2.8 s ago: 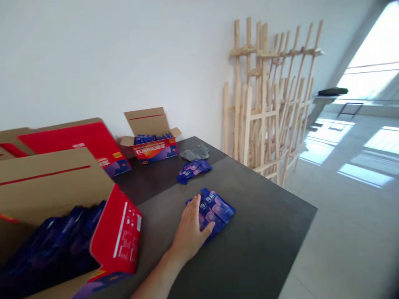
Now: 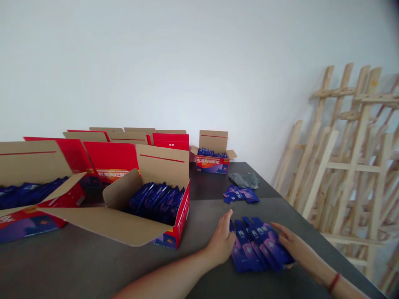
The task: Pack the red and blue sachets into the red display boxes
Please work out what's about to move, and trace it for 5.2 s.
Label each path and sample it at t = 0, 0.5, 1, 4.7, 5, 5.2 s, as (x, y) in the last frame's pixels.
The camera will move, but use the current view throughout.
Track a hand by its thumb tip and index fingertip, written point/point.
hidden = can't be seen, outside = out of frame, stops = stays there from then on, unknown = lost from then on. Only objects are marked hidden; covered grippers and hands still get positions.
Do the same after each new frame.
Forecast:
stack of blue sachets: (257, 244) (250, 243) (253, 247) hidden (133, 195) (129, 195)
left hand: (233, 237)/(233, 212) (232, 232)/(222, 215) (248, 248)/(244, 229) unknown
right hand: (280, 233)/(268, 224) (267, 246)/(267, 232) unknown

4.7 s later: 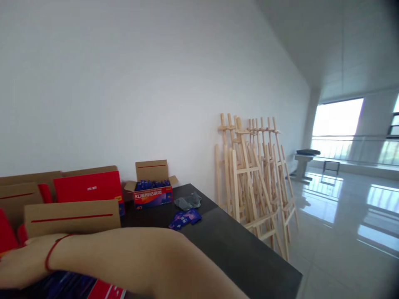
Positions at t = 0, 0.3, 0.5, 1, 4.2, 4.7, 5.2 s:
open red display box with sachets: (78, 278) (78, 278) (78, 278) (78, 278) outside (82, 298) (82, 296)

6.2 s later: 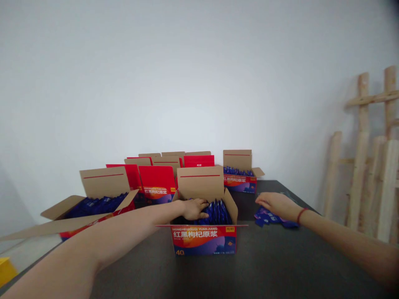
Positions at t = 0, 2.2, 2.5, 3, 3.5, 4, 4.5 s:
open red display box with sachets: (204, 226) (241, 187) stops
small pile of blue sachets: (273, 218) (273, 218) (266, 212) (270, 261) outside (231, 275) (212, 255)
single blue sachet: hidden hidden hidden (284, 217) (272, 221) (243, 274) hidden
left hand: (212, 221)/(211, 209) (223, 185)/(221, 185) (230, 205)/(230, 208) (267, 259)/(249, 232) outside/(261, 289) outside/(257, 298) (140, 228)/(149, 216)

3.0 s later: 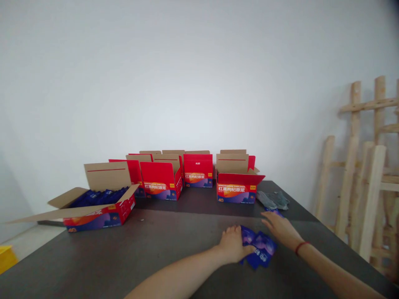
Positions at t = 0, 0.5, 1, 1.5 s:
small pile of blue sachets: (257, 248) (247, 284) (222, 259) (206, 244)
single blue sachet: (274, 213) (264, 217) (233, 262) hidden
left hand: (256, 250)/(241, 227) (230, 285)/(249, 274) (233, 296)/(245, 281) (140, 219)/(149, 209)
right hand: (263, 222)/(261, 216) (270, 228)/(266, 221) (242, 262)/(233, 254) (230, 185)/(230, 183)

